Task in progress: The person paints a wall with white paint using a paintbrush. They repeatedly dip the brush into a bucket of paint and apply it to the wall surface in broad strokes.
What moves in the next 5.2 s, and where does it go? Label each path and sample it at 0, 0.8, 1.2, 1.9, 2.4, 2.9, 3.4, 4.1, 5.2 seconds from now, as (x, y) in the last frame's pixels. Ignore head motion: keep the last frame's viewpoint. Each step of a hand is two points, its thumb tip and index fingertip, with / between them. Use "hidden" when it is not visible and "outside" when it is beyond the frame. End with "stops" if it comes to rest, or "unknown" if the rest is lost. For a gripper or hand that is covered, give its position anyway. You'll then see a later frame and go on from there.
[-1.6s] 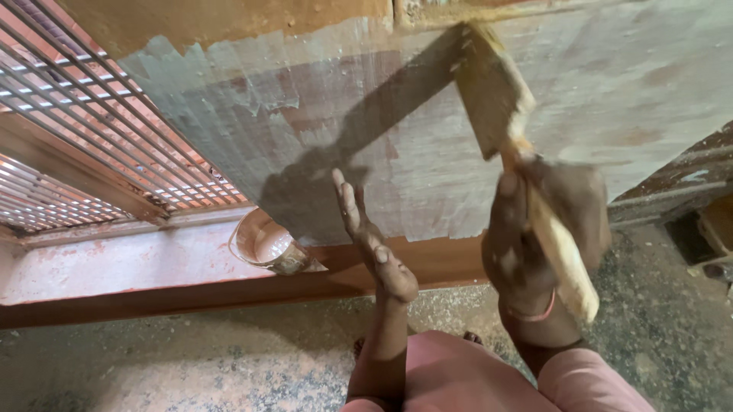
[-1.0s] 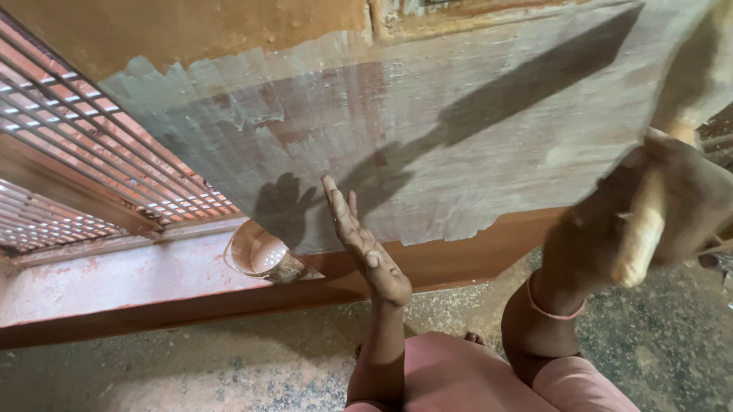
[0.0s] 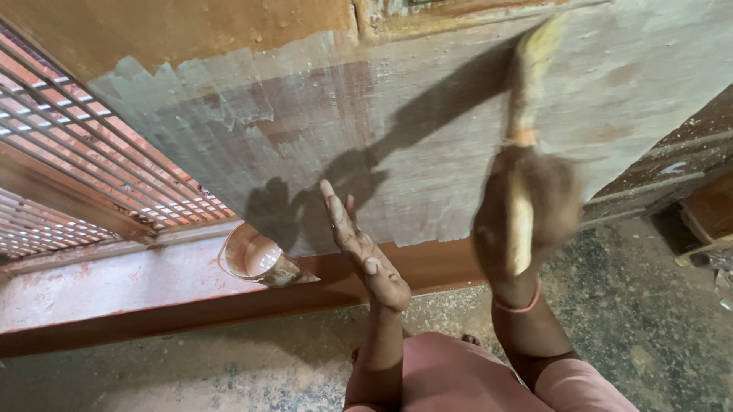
wooden-handled paintbrush: (521, 135) (535, 163) (442, 190) (477, 198) (533, 210) (426, 233) (456, 223) (527, 214) (488, 237)
left hand: (368, 258)/(329, 200) (359, 261)/(322, 206) (350, 266)/(315, 209) (354, 259)/(321, 205) (352, 257)/(321, 206) (353, 264)/(321, 213) (350, 265)/(317, 212) (345, 263)/(317, 213) (367, 272)/(345, 228)
right hand: (502, 151)/(510, 150) (513, 182)/(516, 183) (453, 215)/(458, 209) (465, 221)/(466, 215) (515, 224)/(516, 225) (430, 252)/(431, 255) (452, 243)/(453, 242) (510, 240)/(513, 232) (485, 251)/(484, 246)

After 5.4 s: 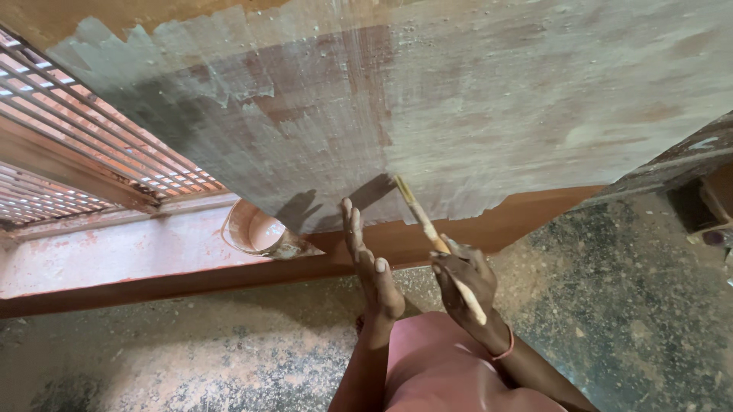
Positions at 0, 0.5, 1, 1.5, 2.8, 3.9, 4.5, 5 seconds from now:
wooden-handled paintbrush: (438, 241) (527, 222) (469, 232) (492, 229) (472, 235) (465, 240) (503, 235) (502, 236)
left hand: (375, 257)/(353, 208) (371, 257)/(348, 211) (381, 258)/(362, 209) (378, 256)/(358, 209) (396, 247)/(374, 203) (417, 245)/(396, 200) (408, 259)/(384, 220) (413, 260)/(391, 223)
right hand: (438, 261)/(438, 256) (519, 240)/(519, 235) (462, 248)/(464, 247) (486, 244)/(484, 243) (463, 250)/(464, 246) (459, 258)/(459, 260) (496, 246)/(499, 244) (493, 247)/(496, 246)

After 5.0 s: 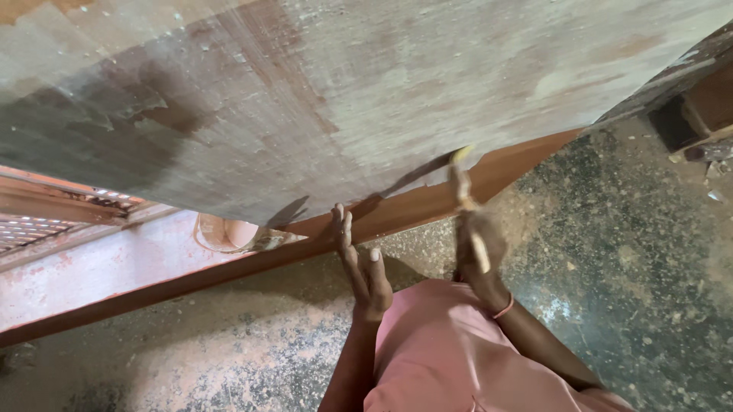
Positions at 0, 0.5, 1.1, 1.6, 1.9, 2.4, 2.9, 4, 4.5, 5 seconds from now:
wooden-handled paintbrush: (467, 204) (515, 210) (419, 222) (388, 228) (384, 223) (406, 232) (405, 229) (344, 212) (413, 140) (379, 197)
left hand: (372, 250)/(345, 214) (351, 254)/(326, 222) (323, 262)/(300, 227) (293, 271)/(277, 232) (280, 273)/(264, 235) (308, 275)/(285, 240) (322, 275)/(297, 241) (301, 273)/(275, 228) (300, 273)/(272, 233) (297, 277)/(269, 238)
right hand: (460, 216)/(463, 215) (492, 224)/(490, 223) (423, 239)/(419, 247) (389, 246)/(384, 246) (379, 238)/(381, 236) (394, 254)/(390, 249) (403, 246)/(408, 241) (351, 236)/(357, 230) (415, 193)/(425, 171) (383, 228)/(393, 218)

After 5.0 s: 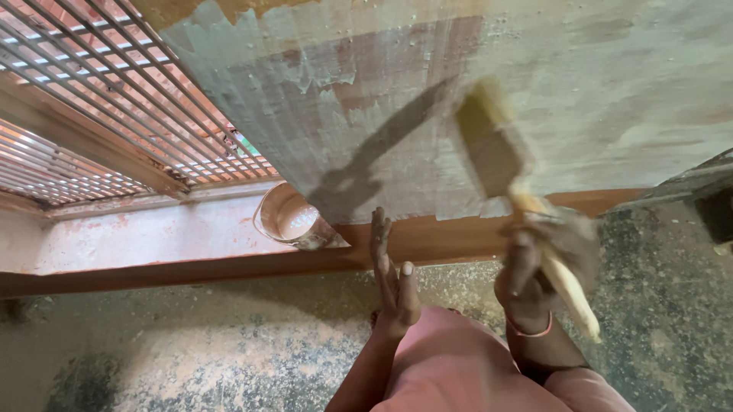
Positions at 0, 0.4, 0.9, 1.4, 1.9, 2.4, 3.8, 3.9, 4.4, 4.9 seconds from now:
wooden-handled paintbrush: (522, 201) (629, 228) (501, 232) (538, 243) (397, 285) (268, 261) (260, 206) (260, 204) (266, 216) (285, 243)
left hand: (406, 262)/(387, 221) (414, 274)/(396, 235) (429, 290)/(408, 257) (443, 302)/(452, 291) (410, 306)/(419, 308) (279, 275)/(274, 269) (275, 210)/(274, 211) (276, 213)/(275, 213) (271, 226)/(275, 230) (295, 255)/(288, 250)
right hand: (521, 231)/(530, 224) (586, 240)/(587, 239) (493, 248)/(492, 247) (533, 258)/(528, 259) (412, 311)/(399, 293) (368, 291)/(365, 267) (366, 282)/(364, 260) (368, 283)/(365, 260) (367, 281)/(364, 259) (364, 287)/(357, 266)

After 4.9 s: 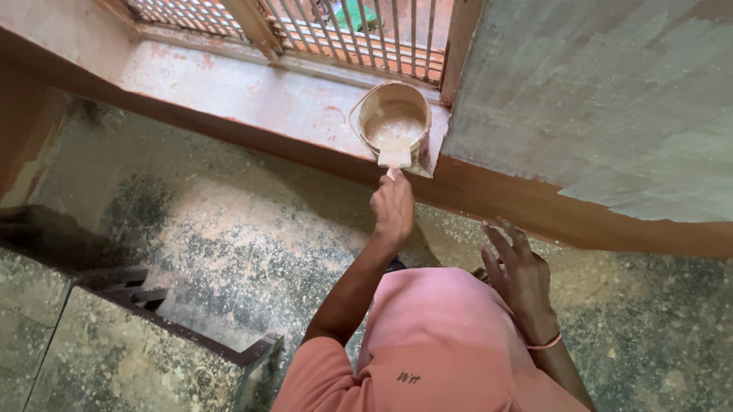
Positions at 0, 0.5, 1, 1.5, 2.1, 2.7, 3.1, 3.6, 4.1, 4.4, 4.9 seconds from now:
wooden-handled paintbrush: (394, 166) (394, 157) (402, 162) (405, 176) (387, 162) (390, 168) (394, 164) (397, 193) (510, 244) (574, 264) (633, 251)
left hand: (400, 182)/(394, 174) (393, 174)/(386, 168) (401, 179)/(412, 181) (404, 189)/(414, 201) (392, 185)/(384, 162) (396, 199)/(384, 180) (395, 177)/(405, 179) (401, 208)/(411, 213) (516, 280)/(530, 284) (579, 308)/(592, 313) (588, 301)/(580, 314)
right hand: (483, 249)/(487, 225) (485, 247)/(488, 224) (487, 249)/(489, 227) (486, 247)/(490, 226) (490, 247)/(493, 226) (489, 249)/(493, 229) (488, 251)/(491, 230) (490, 250)/(493, 229) (515, 269)/(529, 235) (559, 278)/(582, 257) (601, 256)/(636, 254)

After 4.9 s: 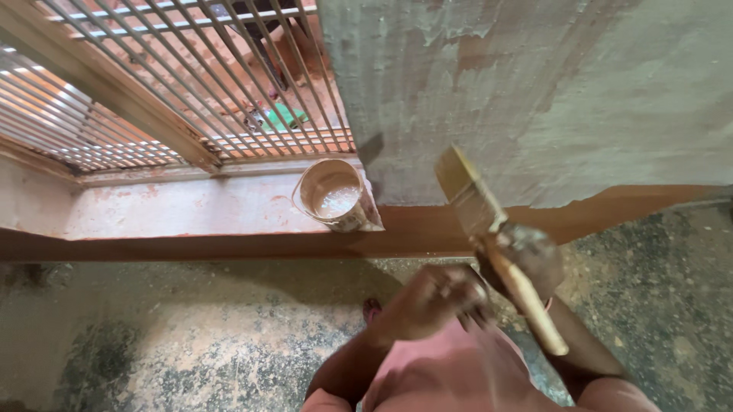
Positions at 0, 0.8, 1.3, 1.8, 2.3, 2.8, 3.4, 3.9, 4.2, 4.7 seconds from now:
wooden-handled paintbrush: (495, 238) (406, 76) (536, 64) (694, 51) (553, 111) (407, 111) (626, 104) (707, 110) (698, 64) outside
left hand: (476, 291)/(483, 305) (236, 134)/(237, 58) (255, 126)/(250, 47) (256, 123)/(249, 50) (267, 129)/(258, 61) (278, 136)/(268, 68) (278, 139)/(269, 70) (277, 142)/(270, 71) stops
right hand: (479, 250)/(494, 239) (389, 85)/(413, 59) (506, 76)/(561, 55) (664, 51)/(732, 39) (539, 117)/(597, 103) (397, 121)/(412, 102) (602, 99)/(655, 91) (674, 110)/(732, 103) (675, 68)/outside (707, 80)/outside

